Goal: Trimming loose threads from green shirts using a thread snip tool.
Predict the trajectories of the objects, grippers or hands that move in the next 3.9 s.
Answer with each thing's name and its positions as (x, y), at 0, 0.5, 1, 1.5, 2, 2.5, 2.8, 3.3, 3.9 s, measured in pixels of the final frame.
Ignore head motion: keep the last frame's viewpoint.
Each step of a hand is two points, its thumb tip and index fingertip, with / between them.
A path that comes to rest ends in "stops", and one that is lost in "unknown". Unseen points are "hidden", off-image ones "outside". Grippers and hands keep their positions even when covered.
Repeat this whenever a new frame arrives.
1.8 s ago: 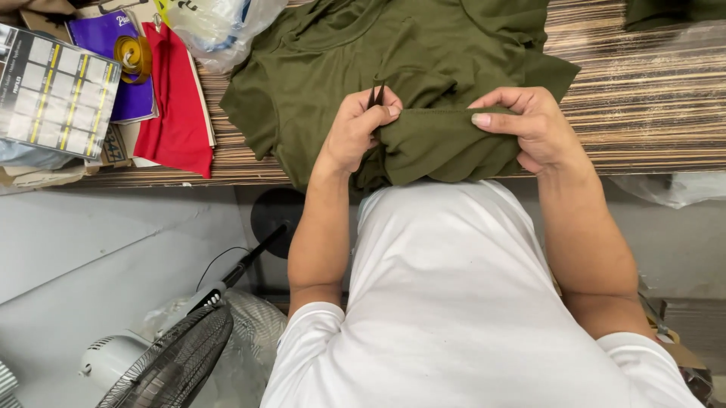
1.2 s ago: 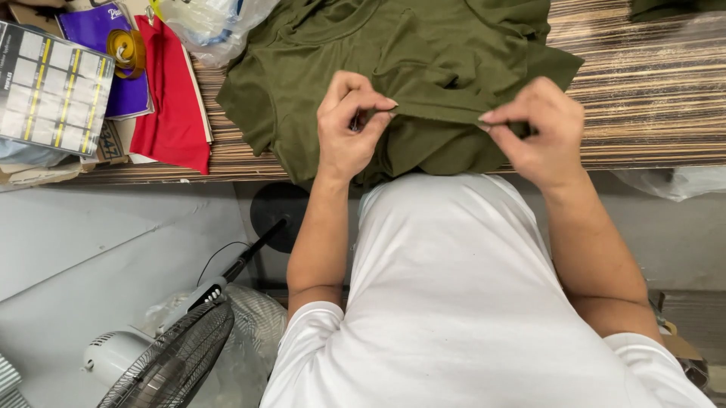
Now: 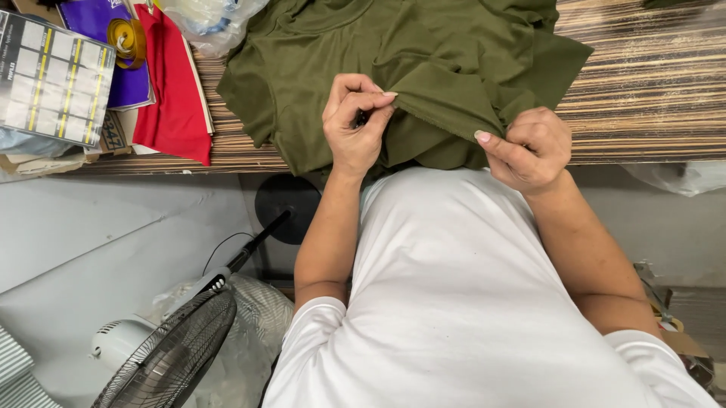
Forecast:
olive green T-shirt: (442, 113) (462, 110) (404, 173) (532, 128) (549, 129) (520, 105) (535, 88) (546, 122) (538, 140)
thread snips with blue handle: (361, 117) (435, 151) (478, 162) (536, 177) (518, 123) (487, 59) (479, 59) (480, 110) (479, 121)
left hand: (392, 97)/(391, 98) (464, 139)/(448, 158) (344, 267)/(338, 223) (560, 177)/(552, 174) (549, 133)/(531, 124) (514, 58)/(516, 53) (506, 66)/(499, 68) (516, 110)/(513, 108) (506, 128)/(510, 129)
right hand: (488, 125)/(484, 137) (483, 140)/(480, 146) (476, 276)/(458, 255) (566, 197)/(579, 154) (587, 126)/(585, 119) (539, 91)/(529, 91) (580, 59)/(569, 62) (579, 113)/(577, 104) (572, 137)/(560, 125)

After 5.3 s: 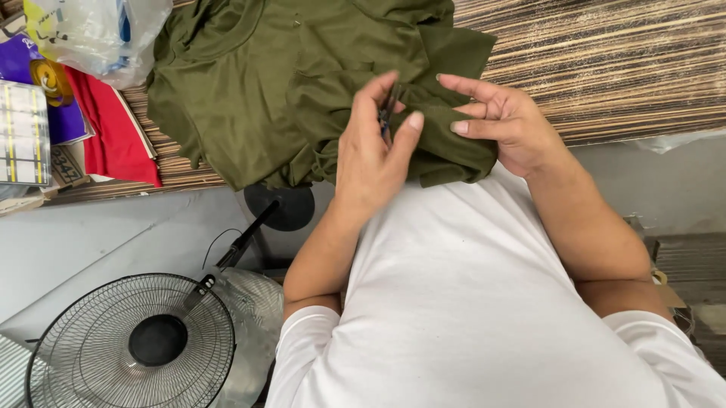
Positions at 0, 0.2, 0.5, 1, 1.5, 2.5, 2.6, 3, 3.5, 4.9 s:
olive green T-shirt: (437, 130) (411, 116) (370, 131) (343, 326) (214, 316) (315, 176) (310, 174) (339, 158) (334, 168) (347, 166)
thread snips with blue handle: (387, 113) (415, 157) (434, 167) hidden hidden (265, 146) (261, 147) (278, 152) (299, 159) (303, 160)
left hand: (417, 118)/(396, 76) (451, 153)/(429, 142) (466, 168)/(434, 152) outside (128, 378)/(129, 349) (290, 150)/(297, 153) (283, 143)/(293, 148) (264, 163)/(253, 118) (307, 170)/(293, 131) (314, 170)/(296, 131)
right hand: (459, 129)/(443, 81) (458, 127)/(442, 75) (477, 153)/(439, 96) outside (231, 403)/(244, 366) (329, 155)/(329, 146) (321, 150)/(319, 139) (349, 130)/(342, 118) (339, 133)/(329, 123) (349, 138)/(337, 138)

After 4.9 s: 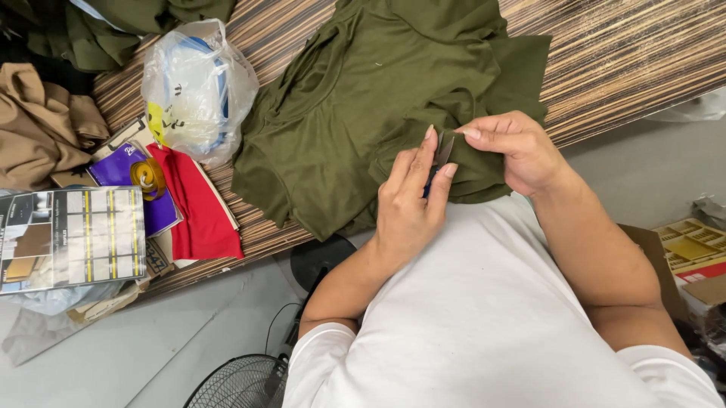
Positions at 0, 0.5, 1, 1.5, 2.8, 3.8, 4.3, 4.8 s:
olive green T-shirt: (467, 164) (463, 181) (453, 174) (467, 138) (498, 161) (513, 133) (516, 133) (520, 140)
thread snips with blue handle: (438, 159) (435, 163) (406, 170) (392, 169) (455, 129) (455, 119) (473, 117) (486, 108)
left hand: (449, 168)/(430, 131) (445, 174)/(433, 135) (423, 174)/(409, 139) (398, 175)/(393, 139) (484, 127)/(482, 124) (491, 99)/(484, 91) (496, 108)/(496, 107) (515, 103)/(506, 90)
right hand: (467, 135)/(450, 141) (450, 158)/(444, 151) (447, 152)/(443, 151) (444, 170)/(434, 161) (504, 107)/(505, 118) (510, 66)/(501, 85) (513, 61)/(505, 82) (513, 67)/(506, 88)

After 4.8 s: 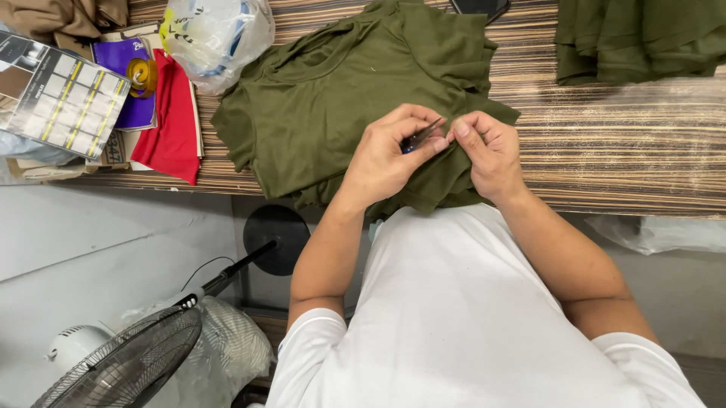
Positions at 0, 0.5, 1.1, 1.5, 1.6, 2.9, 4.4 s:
olive green T-shirt: (440, 176) (437, 180) (427, 192) (428, 164) (424, 166) (408, 196) (386, 188)
thread snips with blue handle: (420, 136) (404, 151) (370, 183) (392, 191) (405, 201) hidden (364, 144)
left hand: (441, 141)/(439, 129) (430, 141)/(428, 154) (393, 171)/(396, 186) (416, 171)/(420, 181) (427, 181)/(429, 194) (394, 178)/(390, 176) (384, 157)/(390, 147)
right hand: (460, 118)/(451, 133) (451, 151)/(451, 154) (443, 187)/(437, 188) (415, 190)/(427, 186) (420, 187)/(432, 187) (403, 163)/(403, 159) (409, 170)/(402, 167)

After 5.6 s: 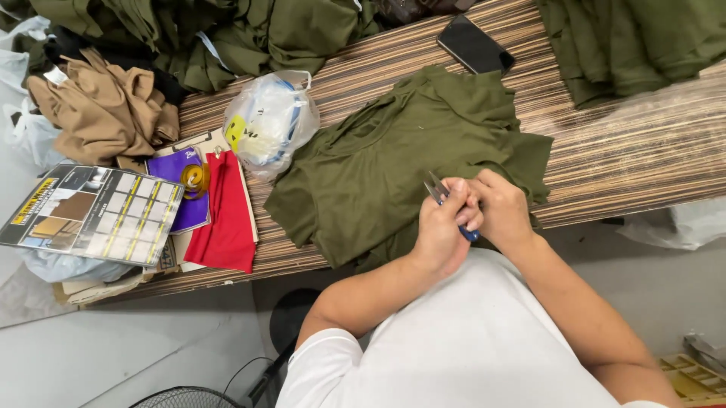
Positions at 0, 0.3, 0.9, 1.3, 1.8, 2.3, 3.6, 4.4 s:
olive green T-shirt: (414, 232) (464, 221) (512, 234) (523, 223) (516, 194) (517, 182) (530, 189) (543, 178)
thread snips with blue handle: (448, 204) (439, 201) (467, 250) (502, 246) (499, 214) (493, 226) (466, 215) (524, 233)
left hand: (464, 182)/(464, 192) (459, 192)/(463, 198) (480, 234)/(484, 243) (507, 222)/(505, 231) (485, 217)/(487, 214) (517, 214)/(500, 236) (499, 194)/(481, 223) (544, 219)/(534, 231)
right hand: (463, 193)/(462, 192) (471, 202)/(459, 190) (510, 228)/(497, 232) (522, 233)/(519, 226) (536, 203)/(528, 201) (545, 216)/(545, 217) (548, 218)/(563, 216) (576, 143)/(570, 142)

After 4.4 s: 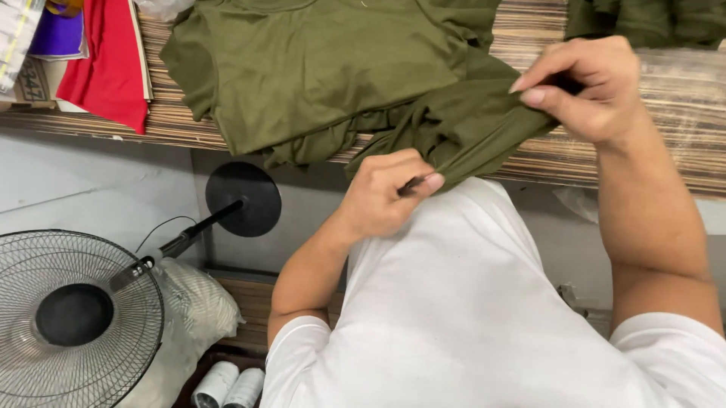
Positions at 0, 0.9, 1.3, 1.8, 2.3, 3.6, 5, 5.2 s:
olive green T-shirt: (459, 127) (430, 126) (430, 138) (415, 127) (424, 141) (444, 127) (449, 164) (448, 154)
thread snips with blue handle: (412, 185) (393, 121) (386, 99) (350, 93) (317, 116) (426, 139) (391, 124) (396, 114)
left hand: (436, 176)/(425, 185) (389, 71)/(402, 47) (387, 107)/(411, 89) (366, 95)/(379, 82) (354, 110)/(357, 116) (452, 140)/(433, 113) (411, 133)/(425, 124) (414, 128)/(423, 118)
right hand: (515, 95)/(512, 91) (471, 87)/(463, 86) (459, 123)/(452, 117) (447, 132)/(448, 123) (499, 122)/(496, 121) (479, 94)/(458, 98) (468, 153)/(468, 150) (471, 130)/(473, 116)

